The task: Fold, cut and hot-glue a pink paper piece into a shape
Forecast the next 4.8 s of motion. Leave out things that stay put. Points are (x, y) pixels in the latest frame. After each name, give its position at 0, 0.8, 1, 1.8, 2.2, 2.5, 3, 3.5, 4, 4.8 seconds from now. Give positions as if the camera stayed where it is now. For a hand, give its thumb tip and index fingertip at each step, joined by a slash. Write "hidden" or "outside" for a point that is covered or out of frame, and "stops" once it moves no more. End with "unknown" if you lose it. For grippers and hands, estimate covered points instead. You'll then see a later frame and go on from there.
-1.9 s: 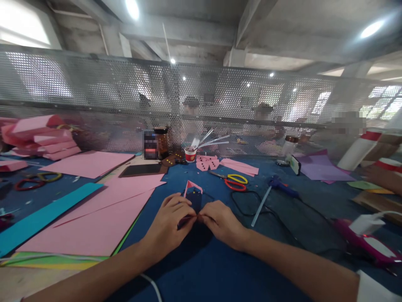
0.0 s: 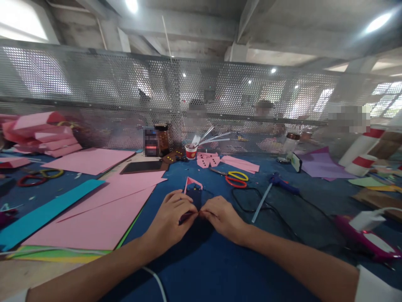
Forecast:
pink paper glasses: (187, 190) (186, 189) (185, 188) (185, 188) (184, 189) (184, 188) (189, 202) (189, 203) (190, 200) (192, 198)
left hand: (195, 213)/(196, 215) (195, 211)/(195, 213) (195, 211)/(195, 214) (195, 209)/(196, 212) (195, 211)/(196, 213) (195, 211)/(196, 214) (186, 204)/(198, 200) (178, 197)/(192, 183) (182, 198)/(187, 181) (181, 199)/(186, 183)
right hand: (202, 212)/(202, 219) (202, 210)/(203, 216) (202, 210)/(203, 217) (202, 209)/(204, 215) (203, 210)/(204, 217) (202, 210)/(203, 218) (206, 206)/(204, 210) (212, 205)/(204, 206) (200, 211)/(199, 204) (204, 204)/(203, 205)

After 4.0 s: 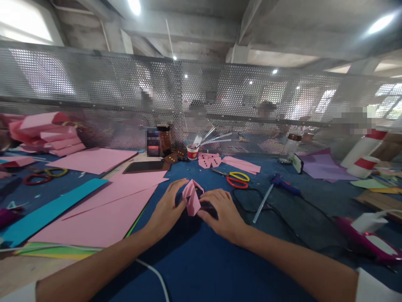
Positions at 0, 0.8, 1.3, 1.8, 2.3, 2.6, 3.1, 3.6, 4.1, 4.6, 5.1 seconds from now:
pink paper glasses: (192, 200) (194, 198) (194, 185) (194, 193) (192, 200) (191, 201) (192, 199) (194, 197) stops
left hand: (184, 198)/(189, 181) (183, 198)/(188, 183) (180, 191)/(177, 175) (180, 190)/(181, 176) (180, 184)/(181, 180) stops
right hand: (201, 211)/(200, 204) (205, 204)/(204, 205) (214, 196)/(212, 196) (216, 195)/(214, 196) (215, 199)/(212, 200) (214, 201)/(210, 202) (215, 198)/(212, 199) (217, 195)/(213, 196) stops

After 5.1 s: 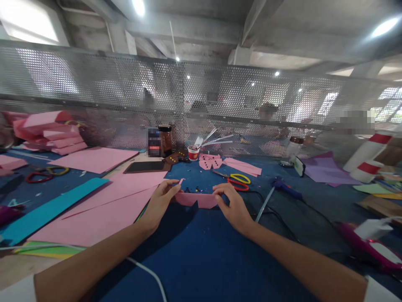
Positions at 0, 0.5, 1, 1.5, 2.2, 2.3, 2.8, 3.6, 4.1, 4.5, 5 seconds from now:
pink paper glasses: (196, 200) (196, 200) (195, 200) (196, 200) (197, 200) (197, 200) (197, 200) (197, 200) (196, 198) (187, 183) (186, 182)
left hand: (182, 184)/(181, 183) (181, 186)/(181, 183) (179, 185)/(181, 183) (179, 186)/(180, 183) (178, 185)/(180, 183) (178, 185)/(180, 183) (181, 185)/(180, 182) (187, 193)/(184, 177) (186, 196)/(186, 194) (177, 183)/(177, 182) (176, 182)/(176, 182)
right hand: (219, 196)/(215, 197) (218, 196)/(215, 197) (219, 196)/(214, 197) (218, 197)/(214, 197) (218, 197)/(215, 198) (218, 196)/(216, 197) (218, 197)/(216, 198) (219, 196)/(216, 197) (222, 188)/(219, 184) (278, 184)/(279, 179) (288, 187)/(287, 183)

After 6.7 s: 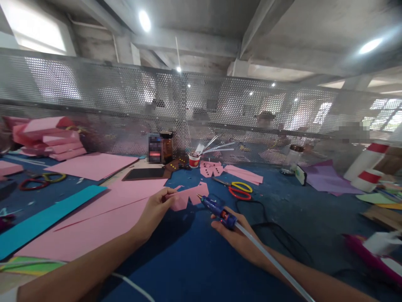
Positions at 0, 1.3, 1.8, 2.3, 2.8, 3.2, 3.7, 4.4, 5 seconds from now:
right hand: (214, 224)/(214, 220) (216, 221)/(220, 222) (214, 222)/(220, 224) (214, 223)/(220, 225) (215, 222)/(225, 225) stops

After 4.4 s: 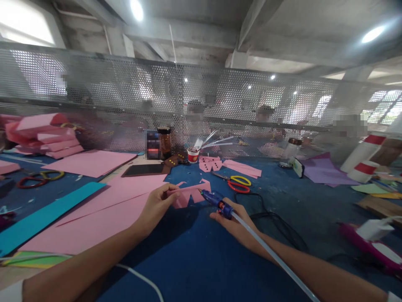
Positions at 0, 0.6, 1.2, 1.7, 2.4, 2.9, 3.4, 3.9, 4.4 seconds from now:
pink paper glasses: (191, 193) (191, 193) (191, 193) (190, 194) (189, 191) (179, 179) (170, 173) stops
blue hot glue gun: (219, 205) (219, 205) (217, 204) (218, 204) (220, 202) (220, 200) (220, 190) (213, 192) (218, 193)
left hand: (180, 192)/(180, 194) (181, 193)/(180, 194) (181, 192)/(180, 194) (181, 191)/(180, 194) (180, 190)/(179, 192) (171, 180)/(170, 180) (162, 175)/(159, 176) stops
right hand: (213, 215)/(223, 216) (213, 215)/(224, 216) (214, 214)/(224, 216) (214, 214)/(223, 216) (213, 216)/(216, 211) (214, 212)/(215, 206) (215, 203)/(215, 198) (211, 202)/(211, 200) (217, 204)/(217, 202)

